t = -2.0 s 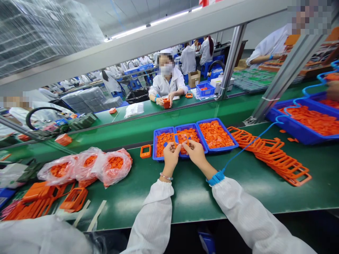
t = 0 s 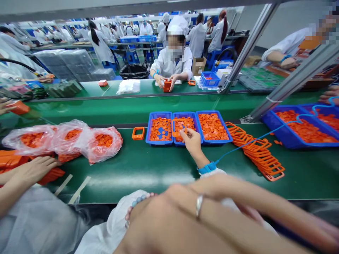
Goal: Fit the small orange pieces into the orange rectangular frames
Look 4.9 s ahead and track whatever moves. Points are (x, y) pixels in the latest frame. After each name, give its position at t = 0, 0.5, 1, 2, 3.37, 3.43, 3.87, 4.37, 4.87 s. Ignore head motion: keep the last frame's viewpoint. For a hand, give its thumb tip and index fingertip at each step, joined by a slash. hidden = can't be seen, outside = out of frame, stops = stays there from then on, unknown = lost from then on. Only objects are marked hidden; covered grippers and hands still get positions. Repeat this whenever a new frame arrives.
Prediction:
orange rectangular frame: (179, 128) (177, 129) (141, 125) (140, 132) stops
left hand: (169, 177)/(187, 182) (174, 140)/(177, 136) (141, 134)/(141, 128) (137, 141)/(139, 134) (183, 145)/(186, 143) (186, 145)/(189, 144) (187, 150)/(192, 149) stops
right hand: (181, 131)/(181, 134) (178, 133)/(179, 135) (179, 132)/(177, 135) (178, 133)/(177, 135) (259, 162)/(274, 148) (259, 166)/(275, 150) (259, 168)/(277, 154) (260, 166)/(278, 156) (263, 143)/(270, 137)

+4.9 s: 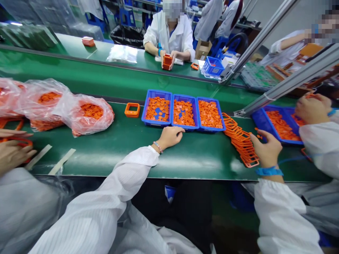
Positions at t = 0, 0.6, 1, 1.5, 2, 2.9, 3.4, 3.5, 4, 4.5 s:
orange rectangular frame: hidden (227, 119) (223, 102) (184, 122) (179, 119) (174, 115) (174, 114) (174, 114) (178, 115) (178, 114)
left hand: (180, 133)/(184, 132) (179, 133)/(184, 132) (184, 133)/(186, 132) (186, 125)/(182, 130) (181, 122)/(179, 126) (175, 119)/(175, 123) (175, 117)/(174, 121) (175, 117)/(174, 121) (179, 116)/(175, 123) (179, 116)/(176, 121)
right hand: (250, 134)/(256, 130) (225, 116)/(228, 119) (228, 98)/(227, 98) (196, 109)/(194, 111) (202, 116)/(199, 115) (191, 110)/(190, 108) (183, 116)/(186, 112) (182, 118)/(185, 116) (180, 120)/(178, 121) (178, 119)/(183, 113)

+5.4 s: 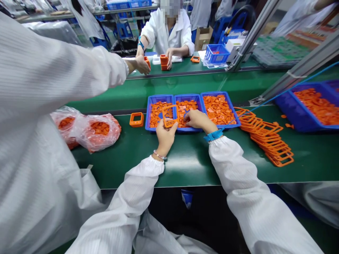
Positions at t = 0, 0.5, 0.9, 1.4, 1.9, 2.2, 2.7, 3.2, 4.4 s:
orange rectangular frame: (170, 116) (173, 115) (176, 116) (175, 115) (177, 115) (185, 109) (189, 109) stops
left hand: (178, 122)/(172, 122) (180, 122)/(173, 119) (174, 119)/(175, 120) (179, 120)/(175, 119) (182, 121)/(176, 119) (180, 123)/(177, 115) (170, 117)/(170, 117) (170, 114)/(171, 115) (183, 116)/(186, 115)
right hand: (187, 124)/(184, 123) (182, 120)/(182, 118) (177, 124)/(173, 126) (176, 122)/(176, 117) (176, 123)/(177, 123) (183, 116)/(183, 116) (186, 113)/(187, 114) stops

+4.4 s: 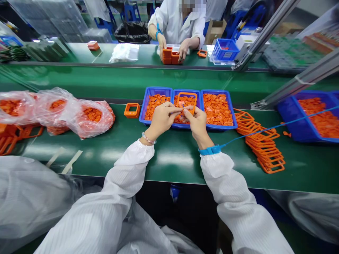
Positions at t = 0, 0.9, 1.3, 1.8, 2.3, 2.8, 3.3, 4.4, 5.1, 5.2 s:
orange rectangular frame: (186, 103) (184, 104) (186, 107) (179, 111) (186, 105) (148, 113) (131, 109) stops
left hand: (179, 111)/(182, 110) (183, 109)/(183, 116) (183, 112)/(183, 118) (179, 115)/(178, 121) (186, 111)/(183, 114) (150, 124)/(148, 118) (131, 114)/(130, 110) (164, 110)/(165, 109) (199, 127)/(200, 127) (196, 125)/(198, 125)
right hand: (182, 109)/(184, 109) (181, 110)/(179, 112) (183, 111)/(180, 117) (179, 113)/(176, 121) (190, 109)/(181, 116) (167, 123)/(161, 126) (162, 128)/(158, 135) (253, 146)/(253, 143) (241, 108)/(241, 108) (239, 111)/(238, 110)

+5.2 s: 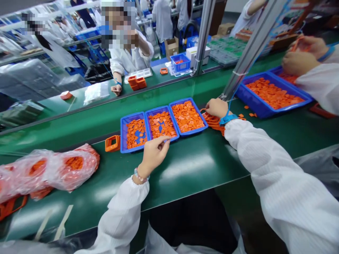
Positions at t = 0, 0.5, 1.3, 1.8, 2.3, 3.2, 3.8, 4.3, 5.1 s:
orange rectangular frame: (207, 112) (189, 100) (145, 133) (146, 131) (142, 130) (137, 132) (132, 131) (132, 131) (137, 130)
left hand: (169, 141)/(172, 140) (158, 133)/(160, 132) (149, 134)/(149, 136) (149, 134)/(150, 136) (145, 133)/(147, 138) (144, 135)/(145, 135) (140, 134)/(140, 134) (141, 134)/(139, 133) (137, 131)/(142, 136)
right hand: (208, 111)/(207, 110) (191, 94)/(189, 93) (183, 120)/(180, 118) (166, 124)/(162, 121) (151, 137)/(145, 139) (145, 140)/(143, 137) (167, 124)/(165, 125) (162, 125)/(160, 126) (140, 141)/(137, 138)

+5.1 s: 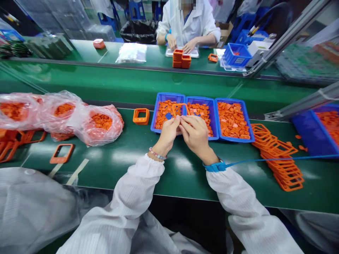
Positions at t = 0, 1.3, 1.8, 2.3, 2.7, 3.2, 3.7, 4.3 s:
orange rectangular frame: (181, 113) (203, 122) (205, 121) (209, 114) (213, 114) (208, 115) (208, 115) (206, 117)
left hand: (182, 114)/(184, 122) (172, 116)/(171, 115) (168, 117)/(166, 115) (195, 118)/(191, 120) (201, 120)/(195, 120) (205, 122)/(198, 123) (205, 122)/(194, 130) (206, 130)/(200, 118)
right hand: (180, 125)/(176, 121) (204, 122)/(202, 120) (204, 122)/(201, 120) (209, 120)/(205, 118) (211, 121)/(207, 121) (206, 124)/(203, 125) (208, 123)/(201, 121) (217, 121)/(200, 124)

